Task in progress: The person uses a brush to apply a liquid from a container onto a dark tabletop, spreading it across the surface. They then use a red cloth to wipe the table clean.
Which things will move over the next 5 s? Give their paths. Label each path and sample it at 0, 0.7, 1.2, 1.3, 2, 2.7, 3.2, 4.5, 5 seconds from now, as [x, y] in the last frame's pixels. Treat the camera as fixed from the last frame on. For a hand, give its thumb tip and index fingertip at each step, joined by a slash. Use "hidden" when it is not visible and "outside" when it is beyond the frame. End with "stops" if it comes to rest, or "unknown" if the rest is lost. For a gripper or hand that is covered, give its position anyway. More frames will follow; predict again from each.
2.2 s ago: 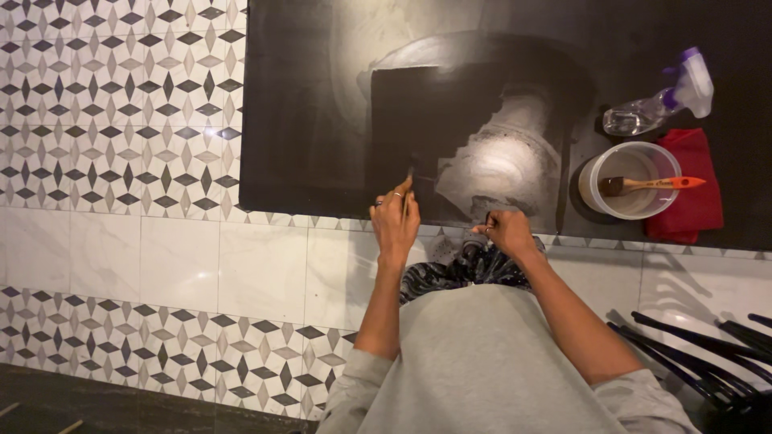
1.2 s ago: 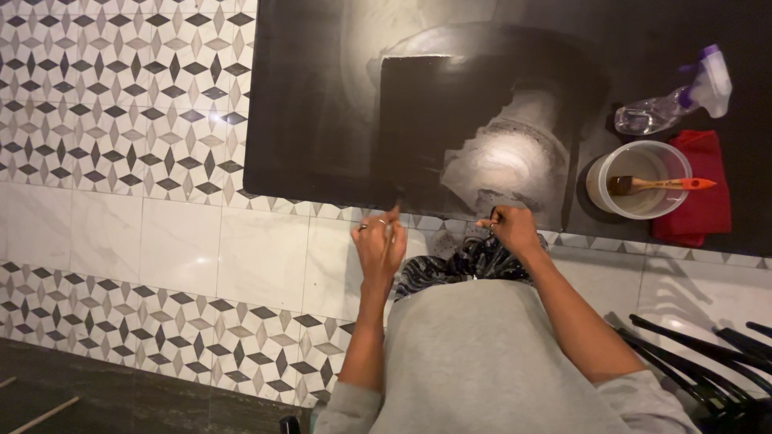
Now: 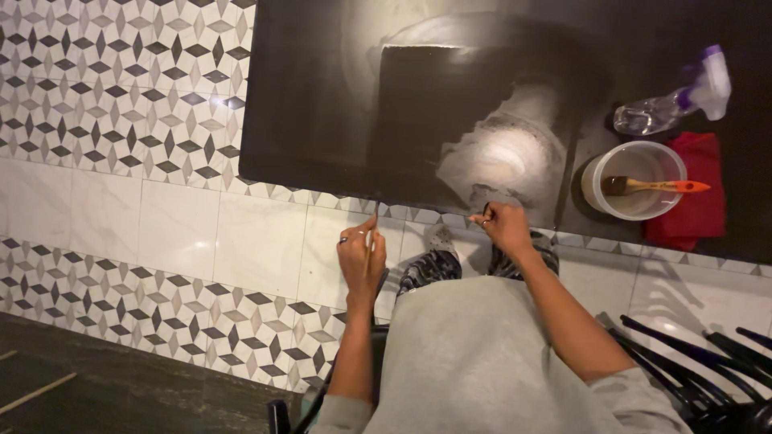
long wooden-handled paintbrush: [372, 239] [433, 254] [522, 257] [531, 256] [533, 256] [601, 215] [510, 254] [516, 258] [530, 256]
left hand: [375, 235]/[374, 220] [438, 242]/[433, 232] [529, 253]/[525, 241] [539, 254]/[535, 241] [540, 247]/[539, 234] [612, 215]/[601, 195] [518, 246]/[513, 234] [520, 257]/[517, 243] [537, 248]/[534, 237]
right hand: [470, 218]/[489, 219] [536, 231]/[538, 226] [553, 227]/[554, 223] [552, 228]/[553, 221] [543, 231]/[544, 223] [560, 223]/[548, 205] [544, 228]/[540, 223] [550, 225]/[547, 219] [552, 225]/[548, 219]

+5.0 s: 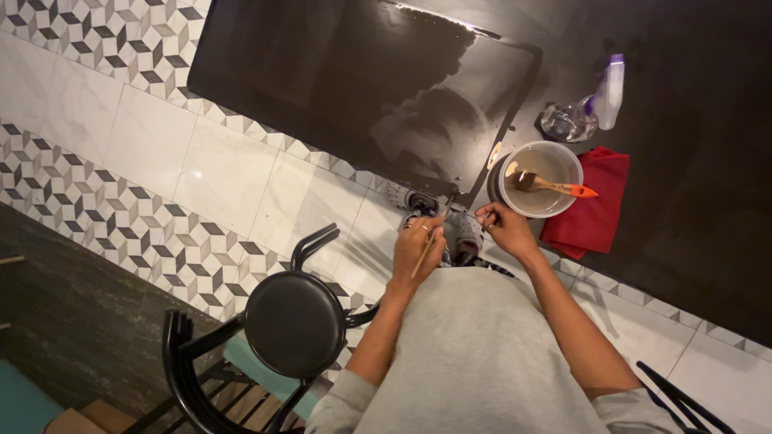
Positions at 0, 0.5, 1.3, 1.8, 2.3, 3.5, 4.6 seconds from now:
long wooden-handled paintbrush: [433, 236] [444, 237] [375, 204] [453, 225] [418, 209] [463, 213] [386, 182]
left hand: [441, 231]/[442, 220] [454, 229]/[457, 218] [378, 194]/[377, 185] [458, 222]/[461, 205] [425, 205]/[426, 194] [466, 213]/[469, 196] [390, 174]/[389, 164]

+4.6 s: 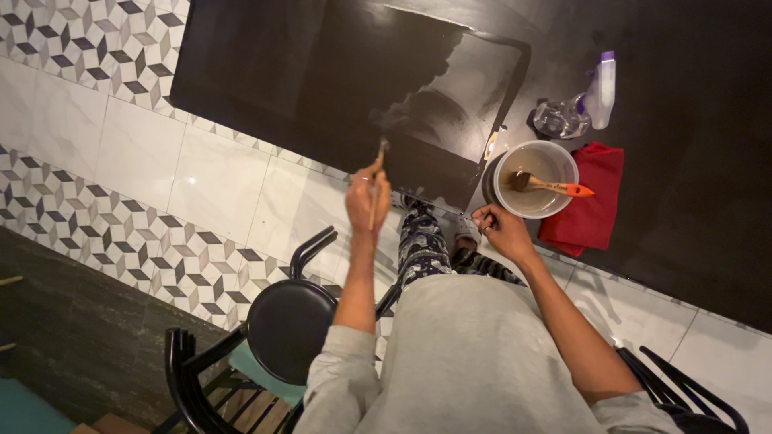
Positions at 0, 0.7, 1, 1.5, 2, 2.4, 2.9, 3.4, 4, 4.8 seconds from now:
long wooden-handled paintbrush: [378, 184] [461, 199] [400, 185] [360, 156] [449, 178] [459, 178] [369, 150] [414, 155] [406, 139] [410, 125]
left hand: [381, 177]/[380, 166] [465, 198]/[466, 182] [410, 179]/[409, 169] [364, 152]/[361, 142] [451, 177]/[452, 160] [464, 177]/[465, 161] [372, 145]/[369, 134] [419, 153]/[421, 138] [411, 132]/[412, 122] [415, 122]/[416, 111]

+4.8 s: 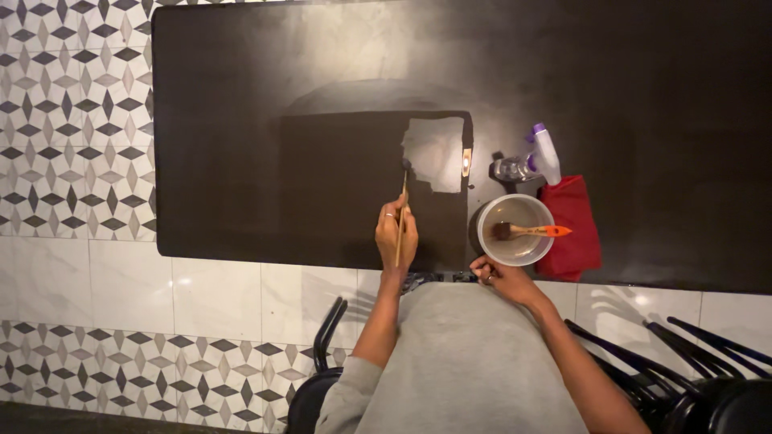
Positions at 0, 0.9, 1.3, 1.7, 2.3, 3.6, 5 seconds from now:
long wooden-handled paintbrush: [402, 213] [400, 170] [406, 225] [428, 229] [452, 227] [459, 192] [456, 178]
left hand: [406, 209]/[403, 199] [404, 168]/[401, 158] [411, 222]/[408, 207] [433, 227]/[430, 212] [457, 225]/[457, 209] [463, 191]/[462, 176] [458, 173]/[457, 159]

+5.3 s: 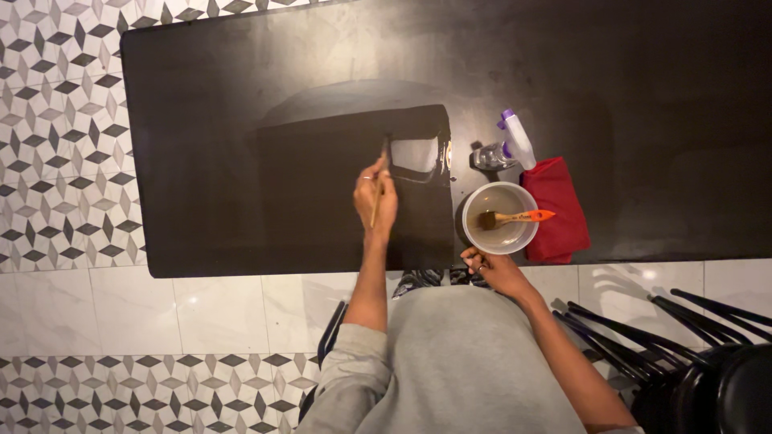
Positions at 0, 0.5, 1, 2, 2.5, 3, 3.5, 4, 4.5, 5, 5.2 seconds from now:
long wooden-handled paintbrush: [380, 182] [436, 188] [386, 191] [420, 215] [409, 206] [390, 220] [365, 224] [366, 211] [382, 196] [386, 176] [357, 179]
left hand: [384, 174]/[381, 164] [439, 182]/[437, 168] [390, 191]/[385, 179] [423, 212]/[420, 195] [414, 201]/[412, 188] [397, 216]/[395, 205] [371, 216]/[370, 206] [374, 201]/[375, 192] [387, 187]/[387, 178] [389, 168]/[389, 160] [361, 168]/[358, 159]

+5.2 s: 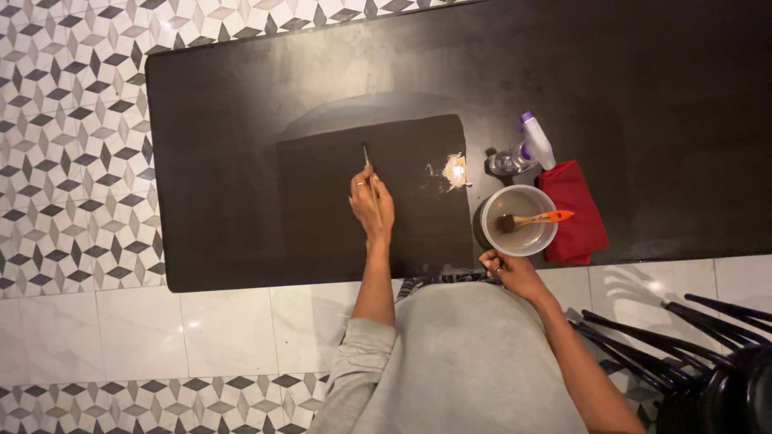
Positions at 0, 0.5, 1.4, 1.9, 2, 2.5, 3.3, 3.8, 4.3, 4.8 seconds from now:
long wooden-handled paintbrush: [373, 187] [388, 180] [465, 256] [514, 250] stops
orange-tipped paintbrush: [536, 218] [536, 218] [536, 218] [536, 218] [536, 218] [545, 216] [521, 248] [516, 247] [353, 243] [347, 257]
left hand: [377, 177]/[372, 168] [394, 169]/[392, 158] [475, 247]/[474, 236] [478, 272]/[485, 246] [482, 267]/[486, 245] [497, 253]/[494, 238] [356, 238]/[356, 229] [288, 232]/[290, 223] [274, 231]/[268, 214] [274, 229]/[269, 213]
right hand: [489, 265]/[485, 262] [492, 266]/[486, 263] [497, 278]/[487, 268] [519, 271]/[514, 263] [526, 270]/[524, 261] [553, 218]/[566, 217] [528, 263]/[541, 273] [513, 263]/[522, 284] [361, 270]/[363, 257] [359, 290]/[349, 280]

